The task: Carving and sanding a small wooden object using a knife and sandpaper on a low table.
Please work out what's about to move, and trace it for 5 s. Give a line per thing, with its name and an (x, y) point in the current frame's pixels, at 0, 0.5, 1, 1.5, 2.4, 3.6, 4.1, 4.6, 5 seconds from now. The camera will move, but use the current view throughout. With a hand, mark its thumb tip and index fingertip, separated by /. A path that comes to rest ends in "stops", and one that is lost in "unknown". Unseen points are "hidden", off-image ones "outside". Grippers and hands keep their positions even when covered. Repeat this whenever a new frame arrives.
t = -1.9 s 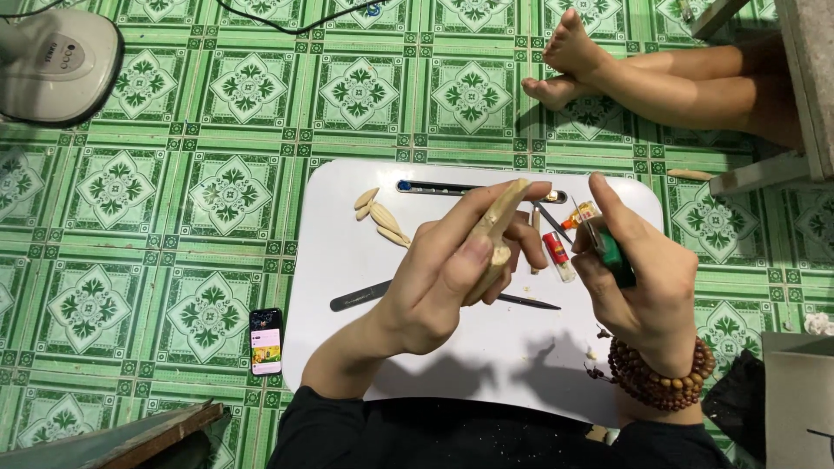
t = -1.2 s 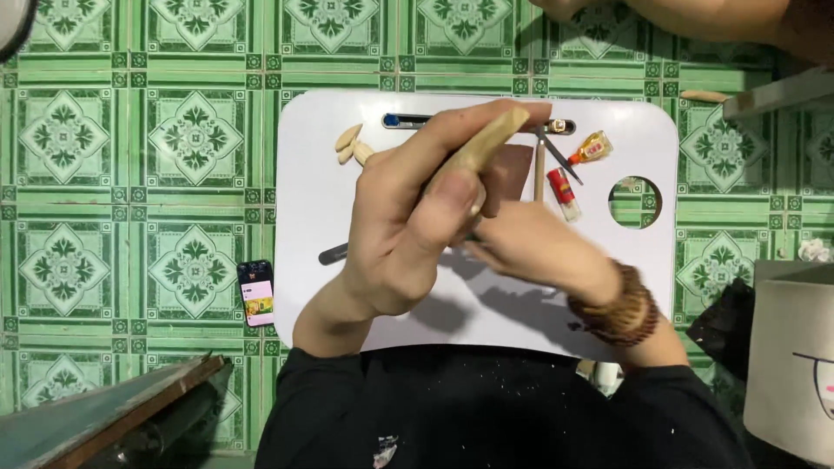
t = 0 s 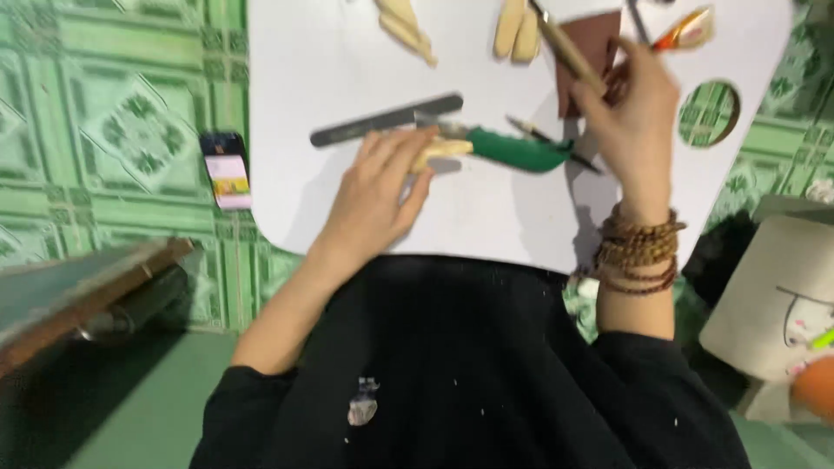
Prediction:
pale wooden carving workpiece: (437, 151) (431, 154) (427, 161) (429, 158) (419, 185) (417, 184) (416, 183) (427, 192) (432, 187)
reddish-brown sandpaper sheet: (586, 59) (575, 58) (565, 69) (508, 125) (427, 150) (441, 159) (435, 185) (441, 175) (453, 175)
wooden-handled carving chisel: (568, 52) (546, 78) stops
long dark grey nail file: (386, 120) (386, 120) (386, 120) (386, 118) (403, 107) stops
left hand: (429, 167)/(435, 130) (425, 173)/(426, 143) (419, 172)/(419, 148) (433, 180)/(420, 144) (429, 179)/(419, 151) (435, 192)/(425, 160) (439, 203)/(421, 175) stops
right hand: (587, 77)/(612, 34) (591, 75)/(611, 55) (572, 76)/(607, 53) (531, 154)/(518, 131) (464, 183)/(441, 153) (465, 186)/(437, 163) (470, 206)/(437, 186) (475, 200)/(439, 182) (486, 197)/(445, 179)

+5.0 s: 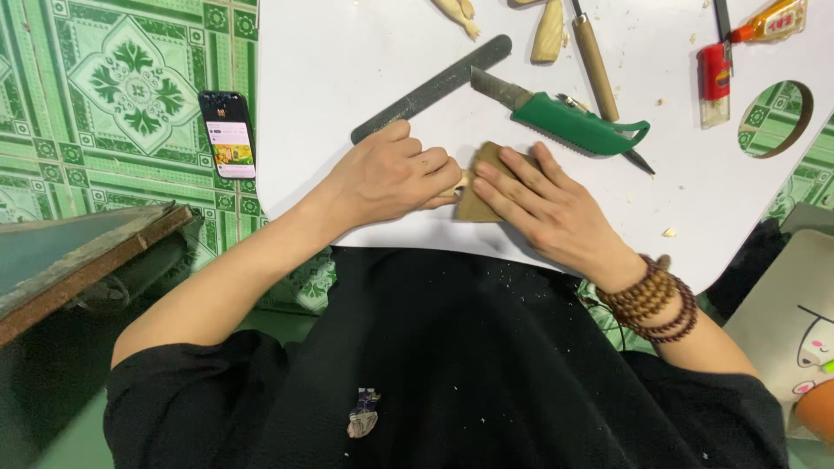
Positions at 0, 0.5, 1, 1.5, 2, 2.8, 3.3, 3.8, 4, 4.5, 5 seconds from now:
pale wooden carving workpiece: (456, 185) (460, 181) (439, 193) (457, 181) (459, 179) (561, 318) (552, 223) (523, 192) (514, 179) (510, 180) (518, 194)
reddish-brown sandpaper sheet: (487, 185) (491, 185) (470, 182) (496, 186) (501, 188) (525, 181) (525, 181) (495, 166) (493, 163) (492, 163) (504, 161)
left hand: (464, 202)/(443, 171) (466, 198)/(445, 169) (460, 199)/(442, 171) (463, 194)/(438, 173) (463, 189)/(440, 171) (574, 355)/(543, 270) (522, 220)/(522, 185) (511, 207)/(494, 170) (506, 202)/(494, 148) (499, 203)/(493, 145) (499, 209)/(496, 147)
right hand: (514, 201)/(471, 179) (511, 203)/(474, 176) (495, 202)/(459, 177) (512, 205)/(481, 178) (517, 203)/(484, 177) (532, 201)/(562, 161) (559, 236)/(568, 196) (532, 222)/(535, 182) (520, 209)/(522, 165) (511, 210)/(515, 167) (521, 229)/(525, 189)

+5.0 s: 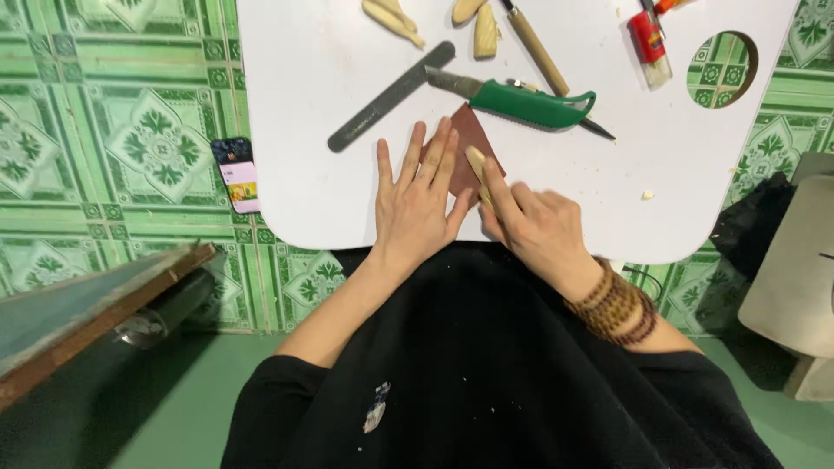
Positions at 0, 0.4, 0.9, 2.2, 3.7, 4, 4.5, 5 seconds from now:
pale wooden carving workpiece: (480, 172) (488, 179) (491, 187) (484, 185) (597, 233) (565, 199) (481, 157) (475, 151)
left hand: (472, 192)/(455, 135) (472, 192)/(457, 133) (472, 193)/(458, 134) (468, 187)/(454, 128) (482, 182)/(467, 120) (486, 180)/(459, 114) (474, 173)/(459, 106) (472, 178)/(461, 108)
right hand: (489, 204)/(484, 166) (493, 206)/(490, 167) (495, 212)/(492, 174) (489, 209)/(485, 172) (641, 256)/(569, 192) (600, 222)/(545, 160) (484, 174)/(474, 122) (481, 172)/(476, 112)

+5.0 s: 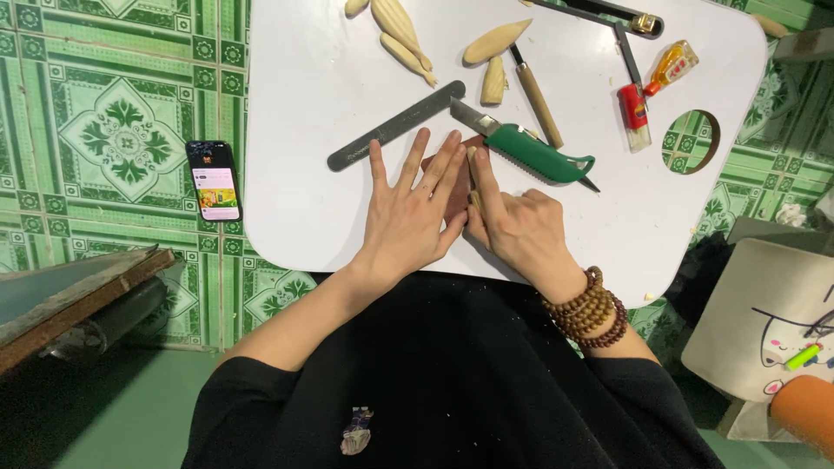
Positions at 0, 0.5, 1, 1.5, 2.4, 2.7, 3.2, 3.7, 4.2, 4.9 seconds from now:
pale wooden carving workpiece: (473, 185) (476, 188) (478, 209) (479, 202) (479, 213) (474, 204) (480, 216) (479, 217) (487, 237) (604, 291)
reddish-brown sandpaper sheet: (455, 176) (460, 173) (461, 178) (463, 175) (461, 178) (460, 171) (463, 175) (463, 173) (465, 176) (478, 181)
left hand: (466, 209)/(463, 143) (465, 217)/(463, 143) (468, 221)/(463, 144) (470, 225)/(464, 145) (466, 229)/(464, 141) (464, 229)/(465, 142) (466, 230)/(466, 141) (465, 229)/(467, 141) (466, 229)/(465, 140) (487, 225)/(484, 142)
right hand: (476, 205)/(478, 149) (474, 216)/(477, 161) (478, 232)/(480, 179) (477, 230)/(480, 176) (478, 225)/(481, 183) (473, 215)/(479, 174) (478, 226)/(484, 184) (473, 226)/(485, 183) (484, 251)/(489, 205) (646, 300)/(560, 227)

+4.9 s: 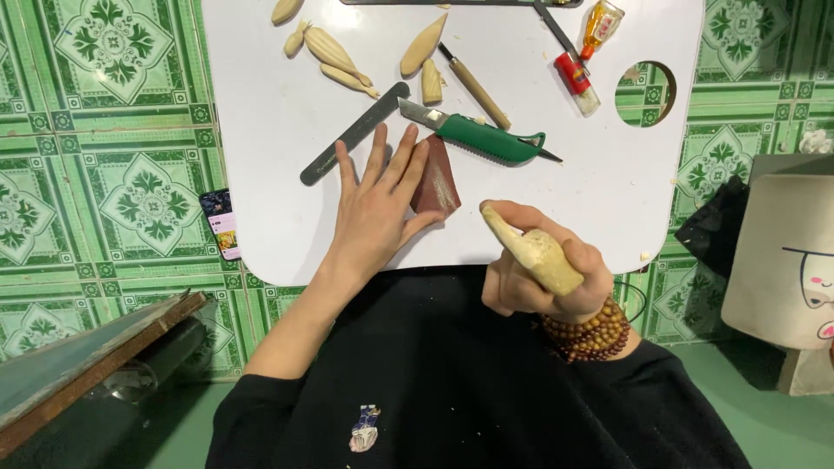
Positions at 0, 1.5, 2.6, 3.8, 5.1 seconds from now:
pale wooden carving workpiece: (537, 253) (516, 14) outside (489, 33) (511, 63)
green-handled utility knife: (480, 137) (642, 63) (565, 57) (583, 76) (586, 101)
reddish-brown sandpaper sheet: (433, 179) (438, 225) (438, 225) (438, 225) hidden
left hand: (450, 217)/(428, 142) (534, 75)/outside (541, 69)/outside (562, 113)/outside (573, 114)/(506, 55)
right hand: (577, 254)/(486, 201) (640, 103)/(600, 60) (543, 93)/outside (605, 92)/(585, 32) (548, 138)/(552, 87)

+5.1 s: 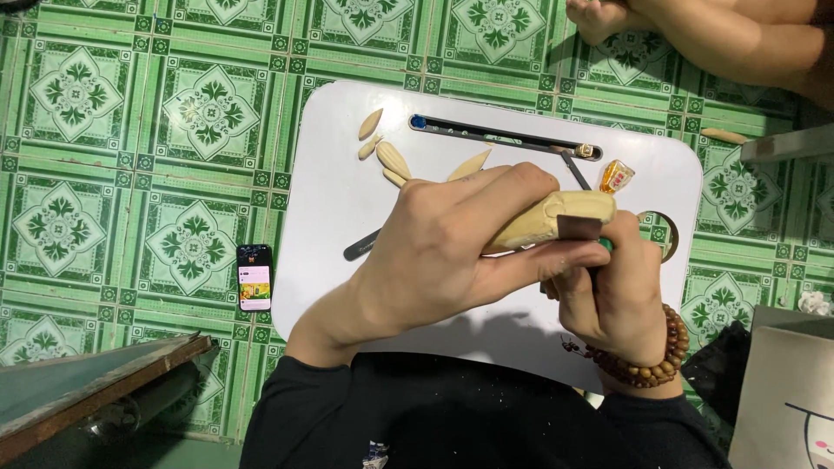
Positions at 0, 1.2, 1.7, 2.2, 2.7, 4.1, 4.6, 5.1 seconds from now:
pale wooden carving workpiece: (550, 219) (566, 210) (564, 211) (572, 210) (576, 207) (570, 233) stops
green-handled utility knife: (599, 242) (591, 241) (595, 239) (595, 244) (565, 235) (576, 263) (611, 258) (612, 267)
left hand: (591, 261)/(547, 213) (588, 264)/(567, 183) (591, 260)/(565, 180) (590, 268)/(584, 175) (591, 256)/(586, 159) (581, 294)/(597, 190) (586, 277)/(591, 205) (605, 284)/(580, 203)
right hand: (567, 264)/(573, 225) (565, 264)/(569, 230) (564, 264)/(566, 224) (567, 265)/(571, 230) (554, 269)/(558, 245) (560, 281)/(555, 244) (587, 273)/(584, 230) (581, 283)/(588, 243)

